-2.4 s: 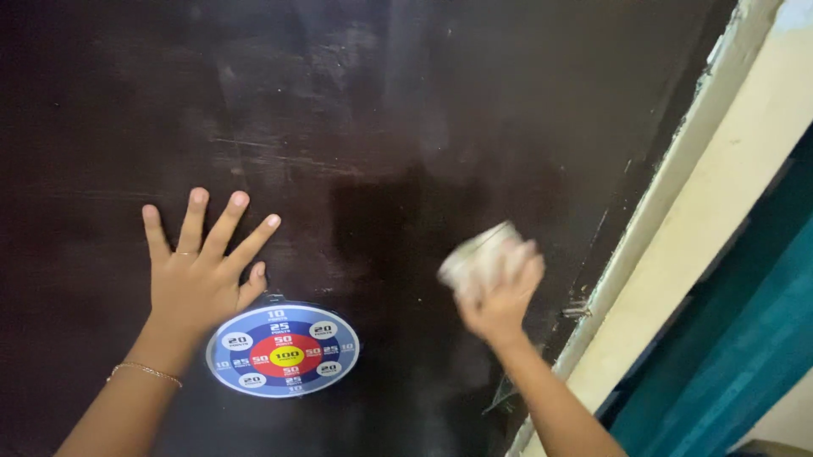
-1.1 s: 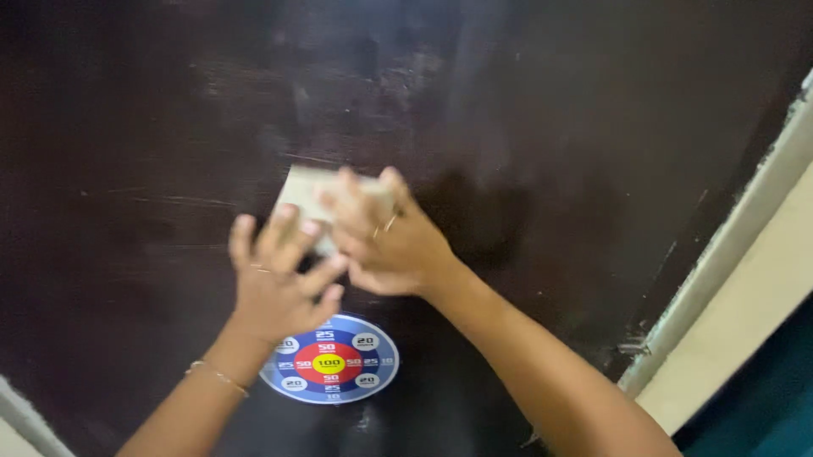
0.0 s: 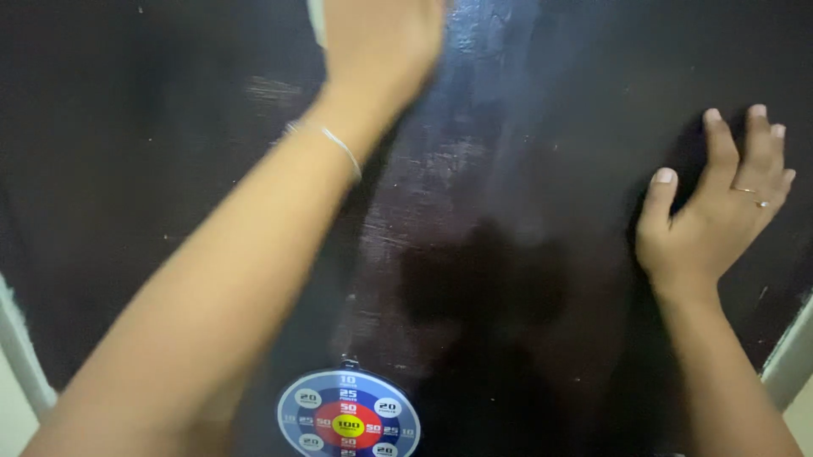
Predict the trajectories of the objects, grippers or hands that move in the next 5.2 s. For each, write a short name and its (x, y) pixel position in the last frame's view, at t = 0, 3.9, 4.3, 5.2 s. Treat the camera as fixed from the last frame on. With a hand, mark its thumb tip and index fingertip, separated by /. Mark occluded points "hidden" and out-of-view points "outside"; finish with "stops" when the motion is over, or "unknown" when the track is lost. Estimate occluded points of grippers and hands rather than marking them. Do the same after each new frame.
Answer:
folded beige cleaning cloth: hidden hidden (451, 271) outside

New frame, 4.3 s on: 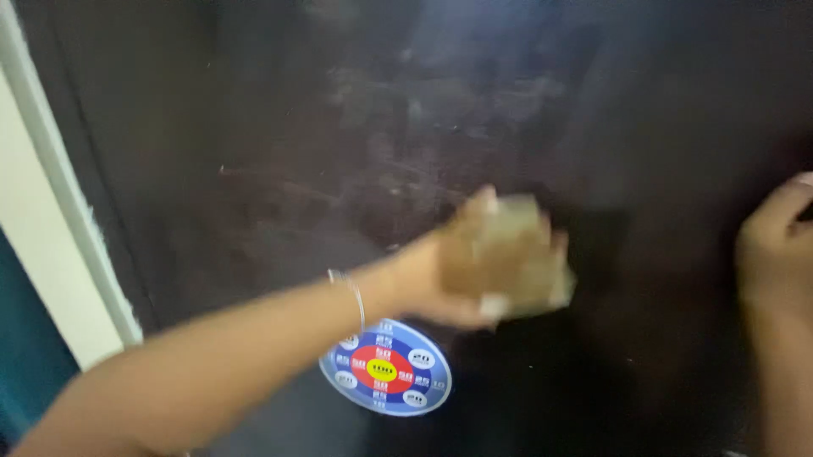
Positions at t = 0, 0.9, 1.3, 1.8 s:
folded beige cleaning cloth: (508, 256) outside (639, 177) (552, 342)
left hand: (494, 327)/(543, 298) outside (577, 250)/(697, 188) (503, 364)/(573, 379)
right hand: (800, 198)/(789, 210) outside outside outside

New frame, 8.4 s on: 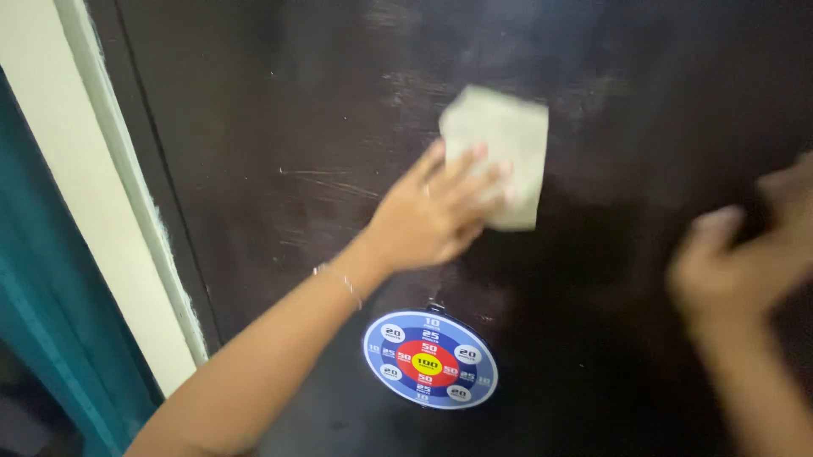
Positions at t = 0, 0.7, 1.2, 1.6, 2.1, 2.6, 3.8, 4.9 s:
folded beige cleaning cloth: (495, 157) (485, 247) outside (466, 206) (495, 163) outside (488, 273) (433, 377)
left hand: (476, 227)/(511, 188) (413, 280)/(429, 267) (393, 88)/(396, 15) (387, 98)/(385, 26) (373, 235)/(382, 193) (366, 238)/(376, 199) (376, 236)/(390, 200) (380, 232)/(394, 200)
right hand: (724, 221)/(774, 198) (441, 269)/(465, 229) (458, 9)/outside (422, 225)/(447, 175) (451, 193)/(464, 117) outside (453, 284)/(466, 249) (436, 392)/(415, 371)

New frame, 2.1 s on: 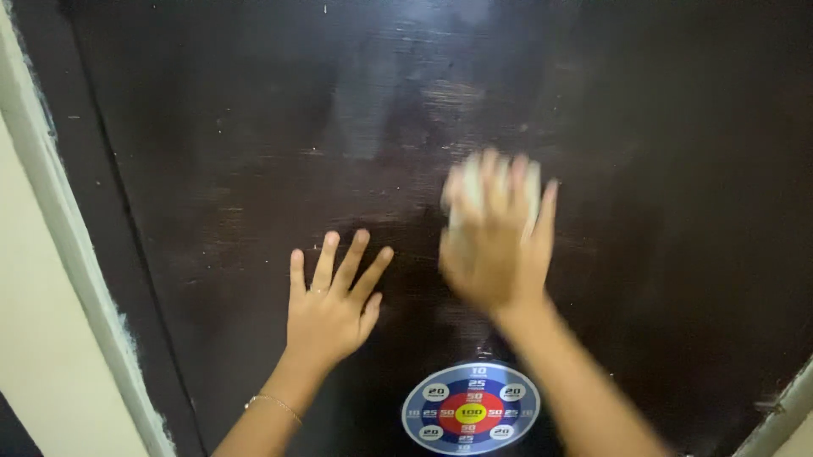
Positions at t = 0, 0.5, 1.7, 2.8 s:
folded beige cleaning cloth: (493, 206) (503, 48) (494, 303) (438, 415)
right hand: (452, 238)/(459, 169) (484, 66)/outside (462, 321)/(471, 286) (445, 428)/(418, 416)

